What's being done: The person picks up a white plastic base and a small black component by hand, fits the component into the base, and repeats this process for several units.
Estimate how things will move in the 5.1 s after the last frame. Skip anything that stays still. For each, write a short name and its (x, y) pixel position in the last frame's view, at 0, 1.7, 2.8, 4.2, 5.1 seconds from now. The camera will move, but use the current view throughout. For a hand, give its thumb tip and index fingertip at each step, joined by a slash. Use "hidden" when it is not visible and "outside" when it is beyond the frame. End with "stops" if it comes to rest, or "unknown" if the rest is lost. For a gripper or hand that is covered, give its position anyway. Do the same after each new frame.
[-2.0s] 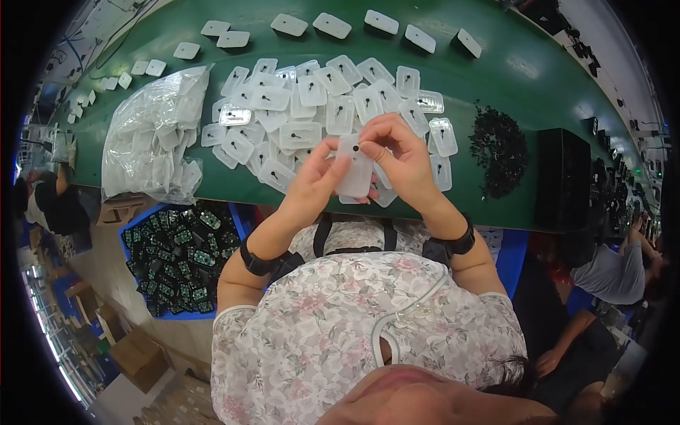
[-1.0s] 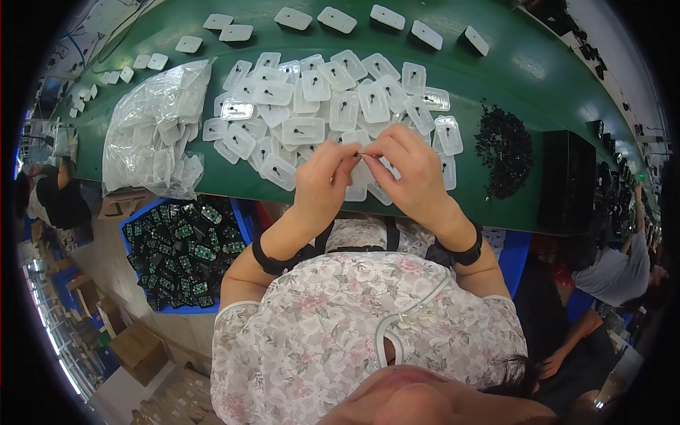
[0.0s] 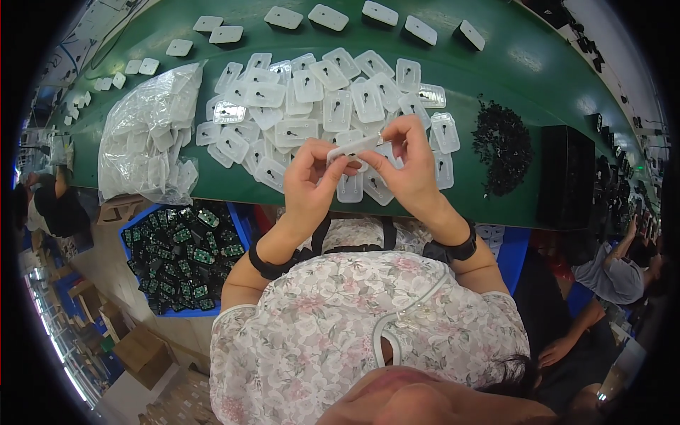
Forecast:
white plastic base: (355, 147) (438, 120) stops
white plastic base: hidden hidden (296, 140) (353, 142) (360, 156)
small black component: (352, 156) (437, 117) stops
left hand: (344, 159)/(341, 157) (165, 141)/(154, 143) (296, 140)/(281, 122) (345, 154)/(347, 139) (350, 165)/(353, 163)
right hand: (370, 148)/(385, 135) (481, 123)/(488, 119) (526, 135)/(528, 132) (364, 159)/(369, 154) (364, 165)/(374, 148)

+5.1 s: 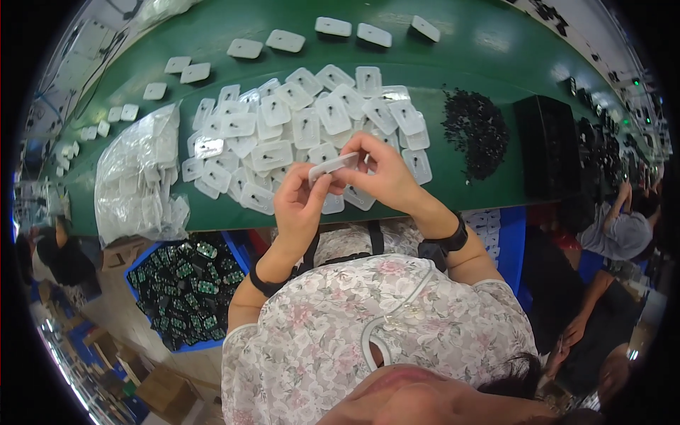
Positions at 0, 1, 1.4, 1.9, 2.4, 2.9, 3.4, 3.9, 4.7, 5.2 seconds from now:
white plastic base: (333, 167) (397, 113) (396, 111) (402, 105) stops
white plastic base: hidden hidden hidden hidden (217, 171) (352, 158) (328, 146) (348, 159) (337, 151) (337, 148)
small black component: (333, 171) (397, 113) (395, 109) (400, 104) stops
small black component: hidden hidden hidden hidden hidden (361, 151) (320, 130) (357, 142) (338, 154) hidden
left hand: (326, 177)/(328, 174) (244, 165)/(236, 148) (156, 174)/(147, 172) (143, 181)/(137, 184) (202, 173)/(200, 158) (343, 159)/(353, 136) (321, 140)/(322, 130) (338, 155)/(343, 140) (334, 163)/(332, 143) (330, 165)/(330, 159)
right hand: (340, 175)/(347, 157) (412, 111)/(416, 102) (418, 108)/(423, 96) (484, 109)/(491, 107) (489, 106)/(492, 107) (368, 152)/(369, 146) (424, 109)/(426, 106) (377, 137)/(378, 132) (349, 158)/(351, 154) (342, 159)/(347, 159)

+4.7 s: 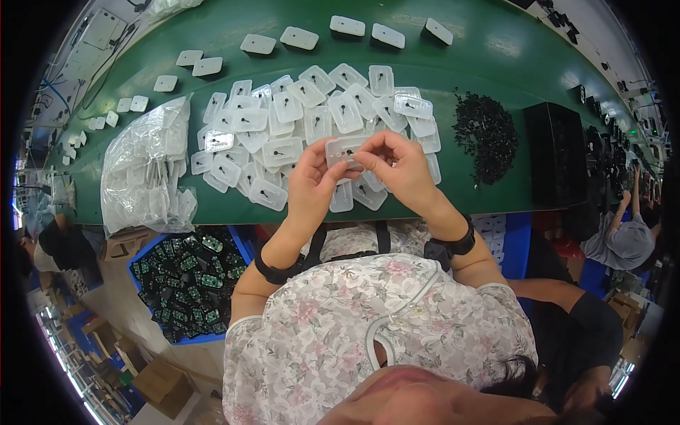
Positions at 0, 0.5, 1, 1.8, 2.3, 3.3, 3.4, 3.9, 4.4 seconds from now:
white plastic base: (347, 150) (352, 146) (351, 148) (355, 155) (364, 141) (386, 137) (397, 126) (396, 116) (394, 123)
small black component: (348, 152) hidden hidden hidden (362, 149) (381, 137) (392, 124) (393, 116) (391, 125)
left hand: (345, 161)/(344, 142) (341, 163)/(340, 157) (336, 162)/(336, 159) (336, 164)/(336, 162) (351, 152)/(348, 147) (333, 162)/(324, 136) (285, 153)/(271, 130) (174, 182)/(166, 177) (188, 165)/(180, 160)
right hand: (360, 157)/(362, 152) (352, 157)/(357, 157) (353, 150)/(369, 132) (356, 167)/(370, 148) (369, 157)/(372, 147) (384, 149)/(391, 138) (398, 133)/(405, 120) (410, 114)/(417, 102) (470, 108)/(476, 104)

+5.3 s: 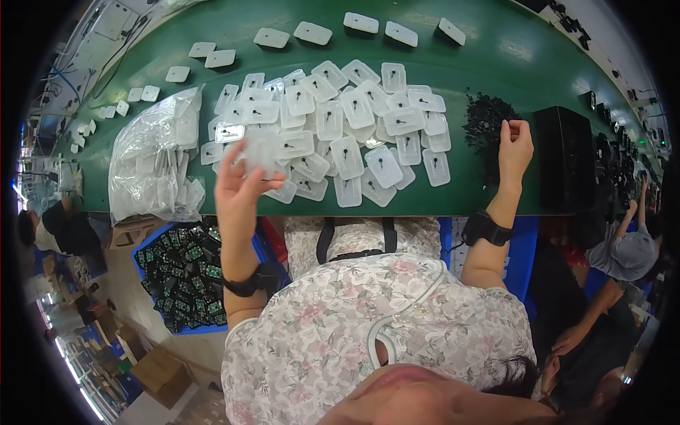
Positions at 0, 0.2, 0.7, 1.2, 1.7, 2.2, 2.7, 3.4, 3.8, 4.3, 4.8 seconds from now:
white plastic base: (260, 152) (311, 150) (345, 152) (350, 162) (351, 150) (359, 151) (357, 156) (367, 178) (363, 143) (342, 136) (340, 142)
left hand: (259, 170)/(246, 141) (302, 163)/(299, 142) (343, 167)/(337, 138) (347, 168)/(354, 153) (358, 163)/(358, 149) (360, 166)/(359, 158) (346, 162)/(339, 130) (356, 167)/(357, 162) (349, 155)/(353, 149) (339, 152)/(336, 153) (337, 157)/(334, 156)
right hand: (506, 122)/(510, 122) (484, 120)/(487, 120) (371, 162)/(370, 155) (382, 154)/(390, 145) (368, 160)/(369, 157) (374, 158)/(376, 147) (379, 152)/(385, 150) (372, 151)/(378, 145) (369, 156)/(376, 151) (356, 147)/(363, 146) (354, 155)/(367, 153)

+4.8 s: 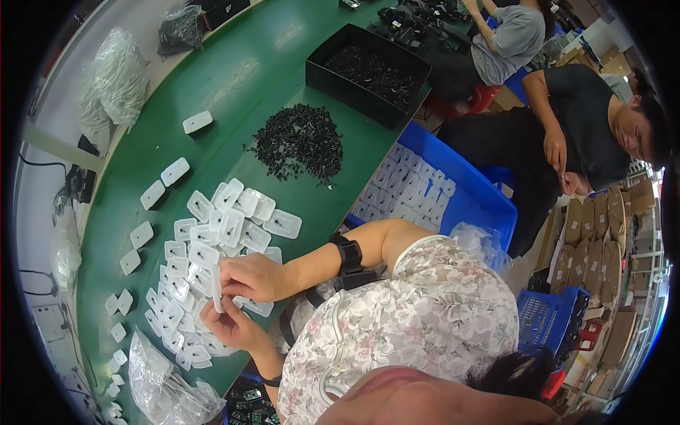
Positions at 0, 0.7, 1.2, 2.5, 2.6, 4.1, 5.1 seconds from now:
white plastic base: (217, 288) (232, 289) (246, 279) (215, 225) stops
small black component: hidden hidden hidden hidden hidden (239, 241) (227, 283)
left hand: (224, 300)/(222, 301) (236, 302)/(233, 302) (246, 289)/(239, 286) (220, 317)/(217, 307) (218, 320)/(214, 311) (208, 326)/(194, 317) (228, 288)/(222, 285)
right hand: (226, 291)/(229, 282) (239, 293)/(232, 272) (255, 283)/(254, 270) (234, 157)/(232, 144) (238, 150)/(237, 138) (217, 271)/(207, 267) (234, 282)/(234, 274)

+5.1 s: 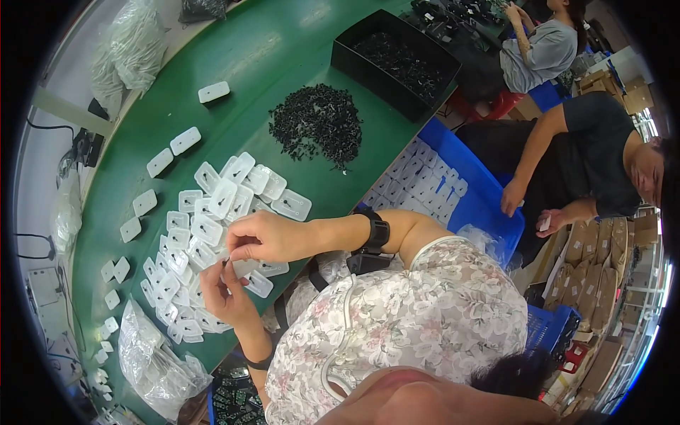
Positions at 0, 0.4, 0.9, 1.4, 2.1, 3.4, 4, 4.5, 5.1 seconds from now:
white plastic base: (240, 268) (231, 260) (237, 251) (239, 248) (247, 258) (220, 199) stops
white plastic base: hidden hidden hidden hidden hidden hidden hidden (161, 350) (244, 260)
small black component: (227, 258) (237, 256) (242, 254) (245, 254) hidden (221, 197) (216, 198) (216, 198) hidden
left hand: (229, 264)/(223, 260) (238, 264)/(217, 251) (243, 262)/(239, 254) (245, 265)/(241, 259) (249, 269)/(246, 269) (166, 358)/(163, 358) (167, 353)/(163, 356) (160, 357)/(155, 349) (234, 261)/(224, 250)
right hand: (236, 259)/(237, 251) (245, 255)/(245, 248) (250, 253)/(249, 247) (252, 255)/(254, 250) (253, 260)/(249, 245) (229, 183)/(220, 173) (323, 101)/(327, 90) (317, 97)/(323, 92) (241, 248)/(241, 246)

